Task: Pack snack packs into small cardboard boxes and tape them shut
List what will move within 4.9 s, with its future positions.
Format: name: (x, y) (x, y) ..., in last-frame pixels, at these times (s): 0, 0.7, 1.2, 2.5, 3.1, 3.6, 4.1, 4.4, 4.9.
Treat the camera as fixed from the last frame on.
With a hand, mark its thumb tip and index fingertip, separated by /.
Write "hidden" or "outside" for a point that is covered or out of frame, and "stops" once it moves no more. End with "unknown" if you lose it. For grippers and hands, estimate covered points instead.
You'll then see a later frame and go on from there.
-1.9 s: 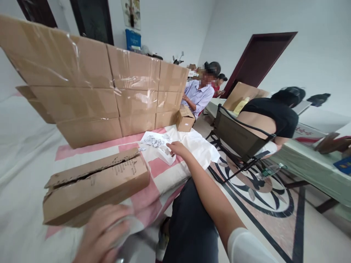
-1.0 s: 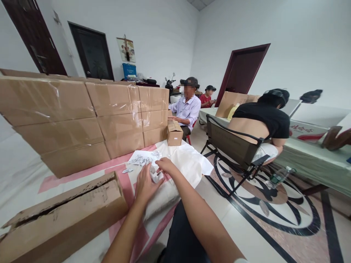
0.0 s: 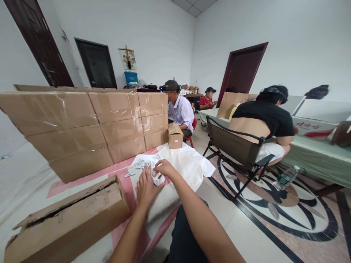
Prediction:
right hand: (154, 171)/(155, 168) (161, 175)/(163, 172) (167, 179)/(169, 179) (173, 168)/(174, 176) (161, 169)/(161, 163) (166, 178)/(163, 169) (162, 180)/(163, 172) (163, 181)/(166, 172) (162, 182)/(165, 174)

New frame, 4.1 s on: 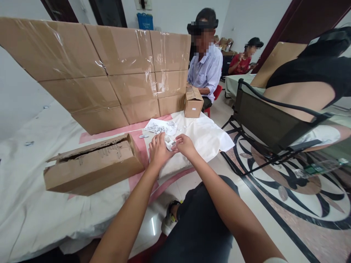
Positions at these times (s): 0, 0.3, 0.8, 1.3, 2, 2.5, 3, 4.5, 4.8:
left hand: (175, 148)/(165, 133) (175, 147)/(164, 133) (175, 147)/(165, 133) (175, 147)/(165, 132) (168, 137)/(166, 136) (172, 139)/(165, 135) (174, 144)/(165, 135) stops

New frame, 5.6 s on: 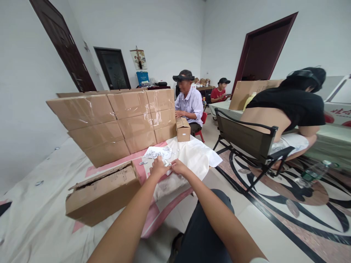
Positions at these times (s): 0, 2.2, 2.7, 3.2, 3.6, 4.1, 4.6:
right hand: (168, 170)/(169, 168) (169, 172)/(170, 167) (169, 172)/(170, 167) (170, 172)/(170, 167) (180, 175)/(178, 168) (184, 168)/(182, 160) (169, 153)/(173, 148)

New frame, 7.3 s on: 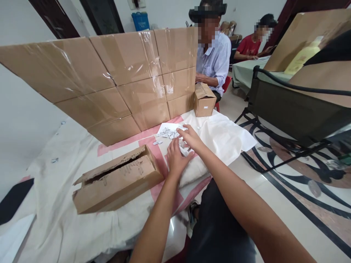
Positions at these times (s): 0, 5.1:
left hand: (192, 152)/(178, 137) (185, 161)/(188, 151)

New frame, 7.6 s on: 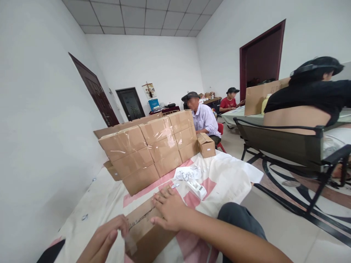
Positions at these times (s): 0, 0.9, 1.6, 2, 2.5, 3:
long brown cardboard box: (149, 228) (160, 221) (160, 221) (161, 222) (165, 220) (156, 240)
strip of clear tape: hidden (123, 222) (130, 222) (132, 222) (133, 223) (134, 226)
left hand: (119, 227)/(123, 241) (124, 208)/(121, 220) (137, 229)/(127, 228) (133, 220)/(131, 217) (132, 222)/(134, 219) (133, 221)/(133, 215)
right hand: (150, 222)/(152, 199) (152, 217)/(150, 201) (152, 217)/(150, 201) (153, 216)/(150, 202) (174, 173)/(173, 173) (201, 167)/(198, 166)

